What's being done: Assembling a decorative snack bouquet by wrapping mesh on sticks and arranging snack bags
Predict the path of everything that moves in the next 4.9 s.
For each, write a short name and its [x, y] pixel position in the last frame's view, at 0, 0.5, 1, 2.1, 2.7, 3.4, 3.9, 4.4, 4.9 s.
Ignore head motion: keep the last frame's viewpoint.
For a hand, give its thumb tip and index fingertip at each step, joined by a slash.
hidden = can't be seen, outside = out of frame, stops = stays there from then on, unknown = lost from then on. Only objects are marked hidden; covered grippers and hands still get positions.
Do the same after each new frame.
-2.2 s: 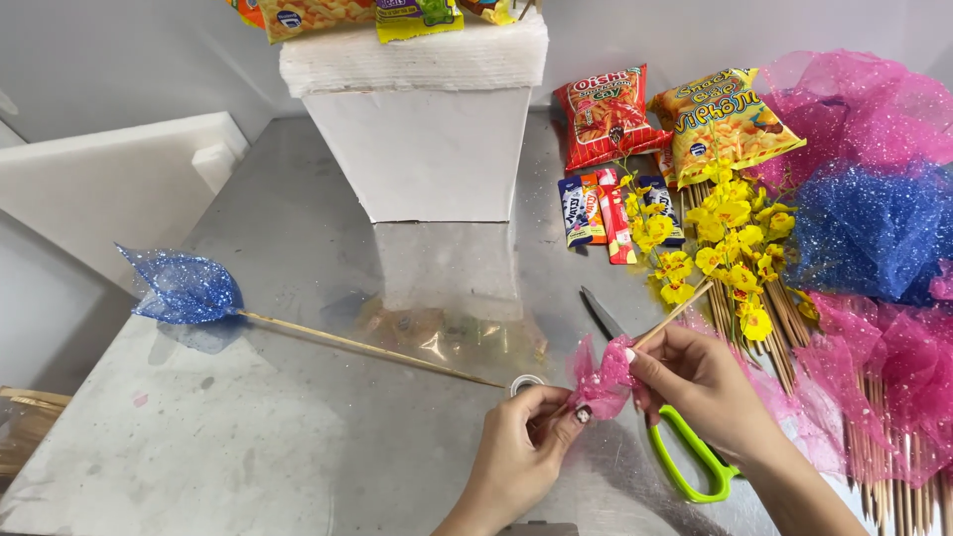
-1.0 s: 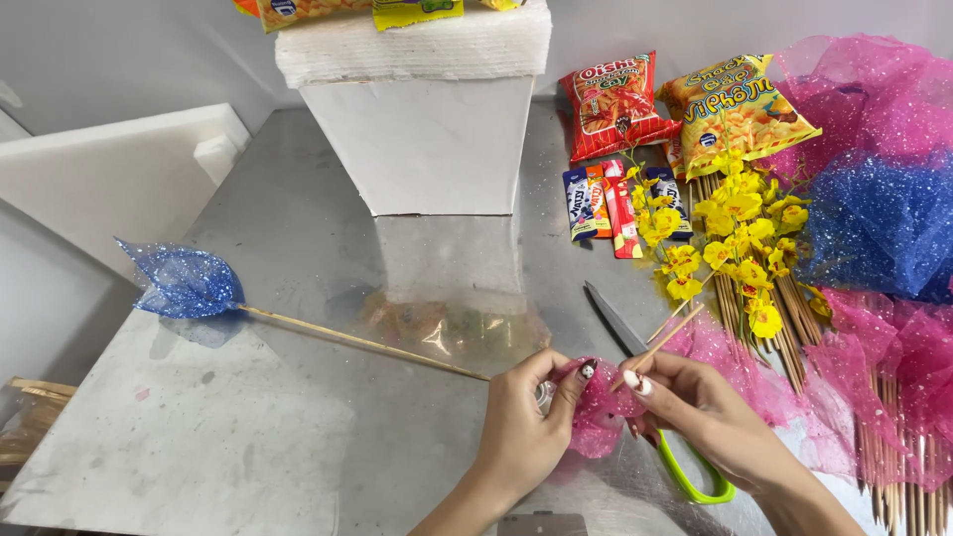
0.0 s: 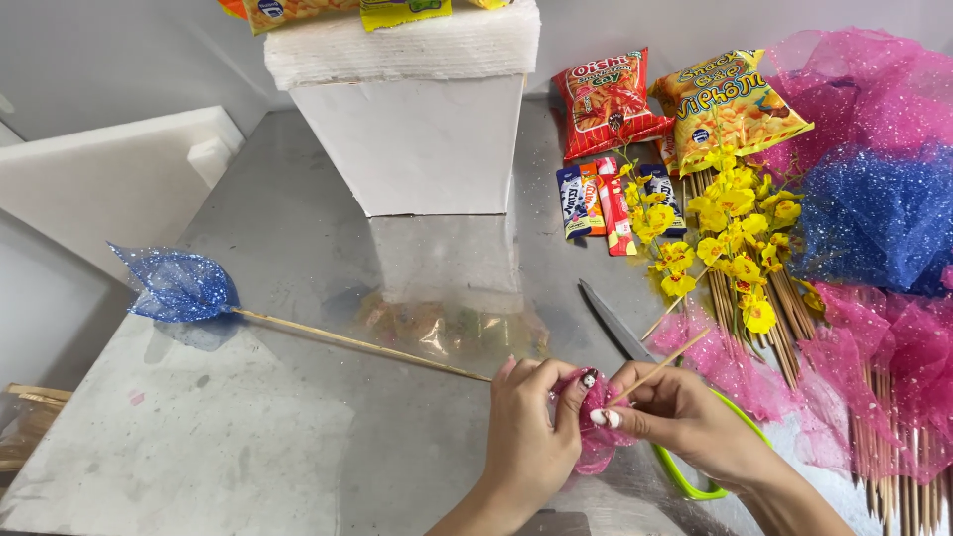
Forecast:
wooden skewer with pink mesh ruffle: [594, 420] [599, 433] [617, 394] [594, 323] [646, 342] [651, 339] [652, 338] [649, 337] [637, 315]
left hand: [580, 381]/[584, 388] [584, 384]/[591, 397] [577, 378]/[573, 351] [542, 366]/[559, 370] [585, 388]/[596, 387] [590, 383]/[602, 384] [593, 384]/[605, 385] [592, 386]/[605, 387] [599, 382]/[607, 381]
right hand: [605, 417]/[605, 411] [612, 437]/[608, 426] [651, 394]/[635, 384] outside [942, 397]/outside outside outside outside outside

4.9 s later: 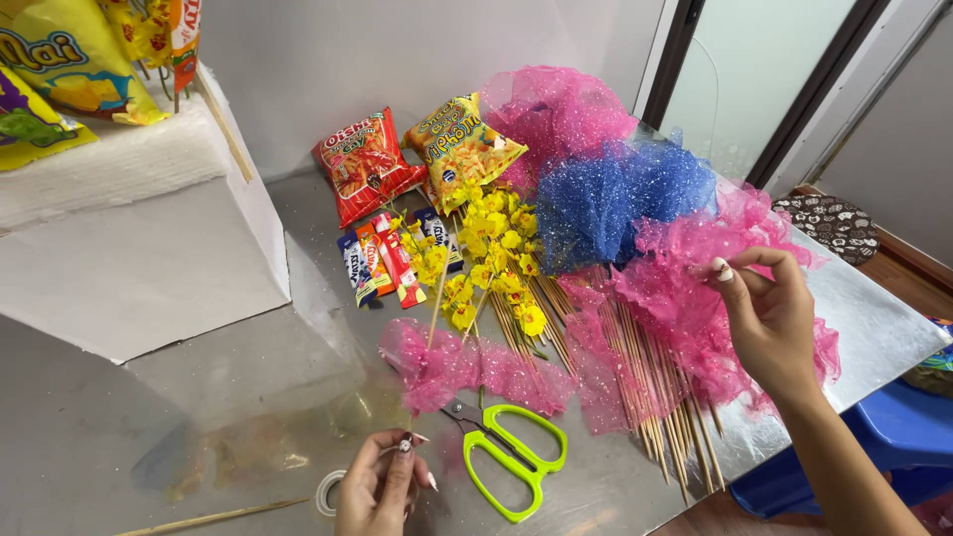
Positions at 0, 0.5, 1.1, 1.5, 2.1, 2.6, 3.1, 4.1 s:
wooden skewer with pink mesh ruffle: [424, 366] [447, 353] [430, 327] [349, 349] [395, 383] [392, 402] [397, 471] [404, 484]
piece of pink glitter mesh: [712, 265] [772, 227] [515, 358] [440, 392] [463, 317] [461, 338] [420, 361] [402, 383]
left hand: [406, 450]/[418, 443] [454, 436]/[465, 433] [500, 381]/[495, 380] [421, 397]/[420, 411] [347, 449]/[364, 454] [343, 467]/[357, 467] [366, 396]/[375, 385] [391, 419]/[381, 389]
right hand: [721, 275]/[730, 263] [788, 226]/[777, 208] [548, 363]/[547, 324] [445, 406]/[437, 353] [450, 316]/[441, 322] [462, 337]/[453, 334] [411, 374]/[426, 393] [394, 398]/[393, 413]

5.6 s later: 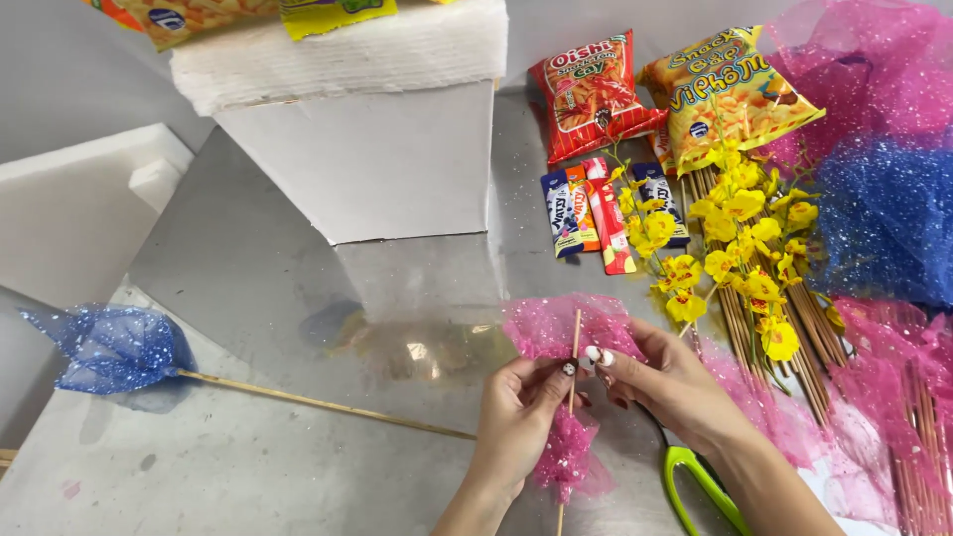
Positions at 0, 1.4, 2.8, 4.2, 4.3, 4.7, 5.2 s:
wooden skewer with pink mesh ruffle: [567, 453] [592, 463] [577, 466] [582, 463] [582, 463] [580, 456] [571, 462]
piece of pink glitter mesh: [573, 329] [588, 341] [583, 346] [590, 345] stops
left hand: [573, 370]/[582, 365] [589, 385]/[576, 361] [575, 369]/[560, 369] [569, 376]/[570, 384] [569, 377]/[571, 383] [569, 375]/[576, 366] [581, 376]/[573, 369]
right hand: [598, 363]/[585, 333] [596, 358]/[593, 376] [589, 363]/[598, 387] [589, 361]/[588, 387] [586, 366]/[585, 387] [598, 359]/[600, 381] [590, 363]/[598, 389]

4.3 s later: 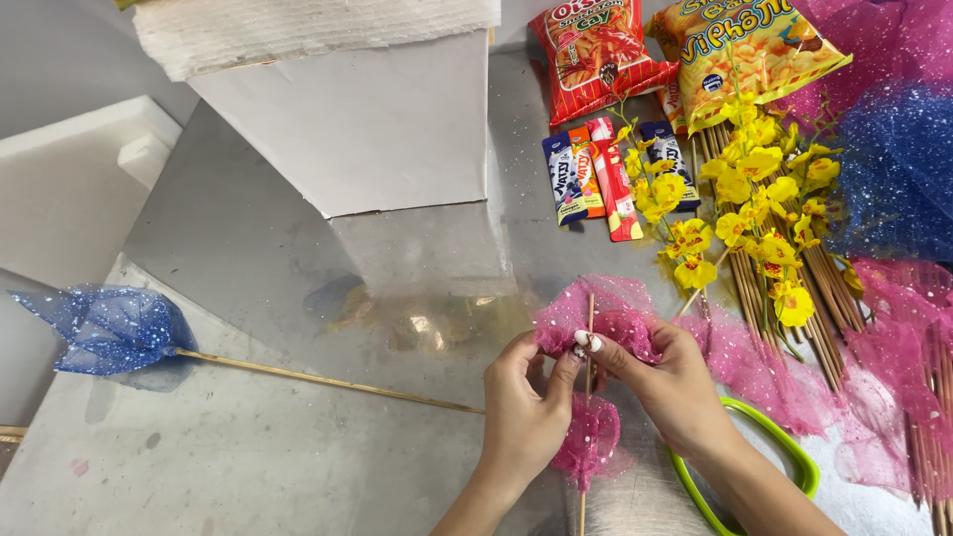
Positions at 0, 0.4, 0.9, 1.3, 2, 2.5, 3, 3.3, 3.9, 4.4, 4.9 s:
wooden skewer with pink mesh ruffle: [587, 438] [585, 431] [575, 437] [572, 445] [571, 437] [579, 453] [597, 454] [586, 445] [589, 458] [589, 465] [581, 473]
piece of pink glitter mesh: [596, 317] [604, 315] [601, 318] [598, 318] [587, 312] [587, 324] [588, 327] [579, 321] [589, 329] [587, 333] [585, 340]
left hand: [573, 351]/[575, 356] [573, 349]/[580, 339] [585, 349]/[577, 342] [588, 358]/[594, 350] [571, 349]/[574, 334] [588, 362]/[584, 346] [587, 366]/[590, 351] [572, 355]/[577, 342] [589, 365]/[594, 348] [588, 371]/[594, 356] [584, 378]/[591, 367]
right hand: [591, 339]/[590, 360] [603, 331]/[606, 354] [595, 335]/[603, 362] [598, 340]/[595, 346] [608, 340]/[592, 336] [600, 356]/[590, 333] [602, 358]/[604, 354] [614, 346]/[595, 337] [605, 357]/[591, 347] [595, 367]/[574, 349] [598, 372]/[575, 358]

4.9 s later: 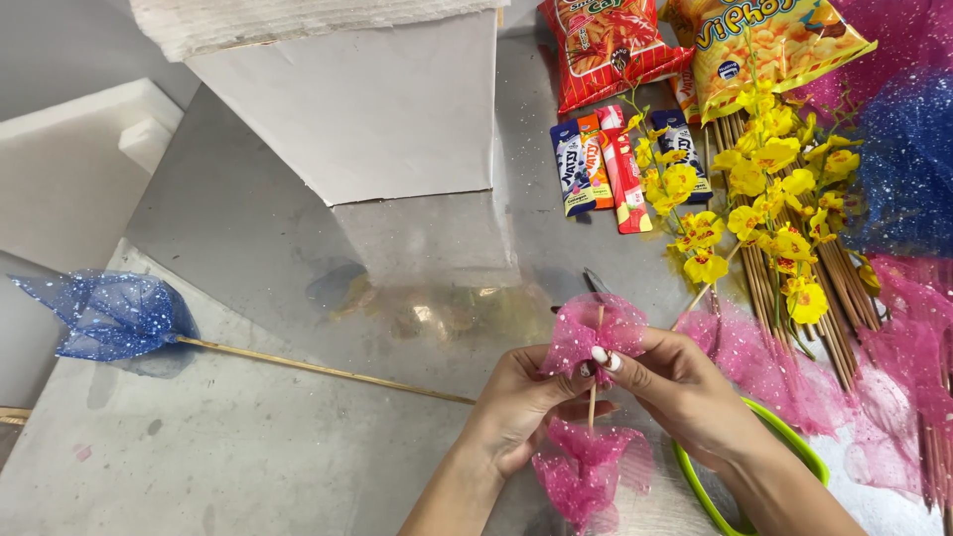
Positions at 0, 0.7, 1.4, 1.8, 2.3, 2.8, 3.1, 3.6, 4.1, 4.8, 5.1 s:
wooden skewer with pink mesh ruffle: [588, 469] [576, 457] [570, 458] [567, 461] [565, 463] [564, 461] [566, 462] [567, 467] [565, 475] [573, 479] [490, 408]
piece of pink glitter mesh: [594, 333] [595, 332] [590, 327] [597, 329] [596, 324] [601, 330] [600, 331] [598, 329] [599, 334] [626, 351] [481, 270]
left hand: [593, 373]/[600, 361] [595, 373]/[603, 366] [592, 366]/[602, 376] [594, 373]/[602, 380] [590, 366]/[600, 365] [595, 376]/[602, 379] [599, 380]/[606, 379] [596, 376]/[607, 380] [606, 387]/[609, 403] [606, 392]/[611, 397] [484, 315]/[489, 314]
right hand: [607, 367]/[584, 352] [603, 358]/[586, 360] [636, 360]/[608, 365] [610, 373]/[592, 372] [621, 370]/[593, 360] [611, 373]/[595, 377] [604, 374]/[592, 388] [621, 378]/[591, 384] [652, 353]/[643, 346] [643, 328]/[626, 317] [589, 367]/[570, 352]

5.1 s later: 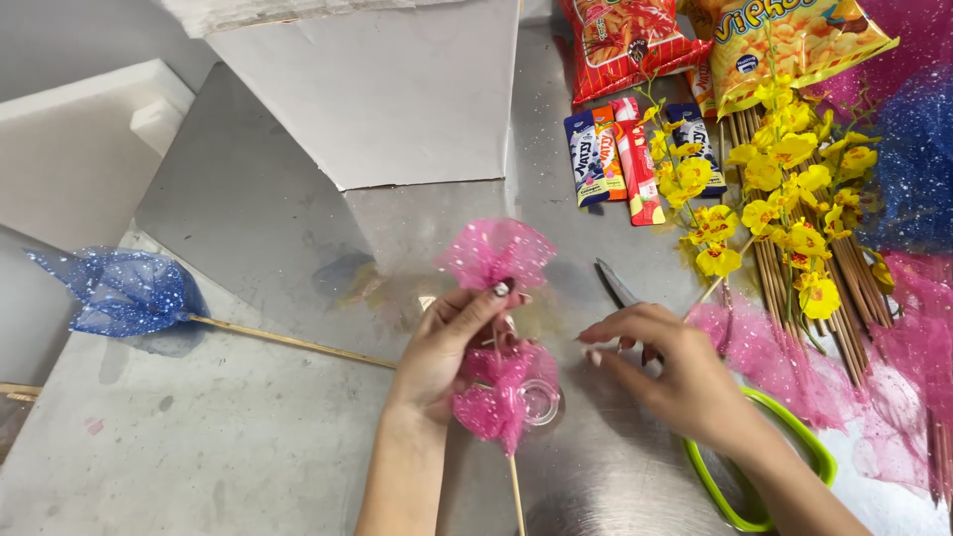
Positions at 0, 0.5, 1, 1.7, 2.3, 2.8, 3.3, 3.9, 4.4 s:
wooden skewer with pink mesh ruffle: [503, 393] [495, 397] [545, 418] [548, 424] [552, 436] [573, 449] [575, 431] [589, 409] [589, 425]
piece of pink glitter mesh: [497, 256] [480, 256] [541, 274] [569, 292] [576, 296] [605, 313] [586, 293] [562, 284] [589, 295]
small roll of clear tape: [538, 400] [554, 366] [600, 346] [598, 358] [605, 376] [627, 409] [633, 340] [613, 318] [621, 334]
left hand: [499, 300]/[503, 300] [483, 300]/[500, 301] [543, 319]/[559, 316] [569, 336]/[580, 329] [568, 342]/[584, 339] [596, 360]/[611, 357] [583, 341]/[597, 335] [576, 319]/[591, 323] [599, 337]/[611, 339]
right hand: [602, 356]/[583, 340] [578, 386]/[563, 370] [633, 371]/[610, 360] [614, 378]/[588, 372] [631, 372]/[629, 368] [646, 361]/[645, 362] [650, 317]/[655, 330] [635, 327]/[629, 331] [629, 332]/[612, 336]

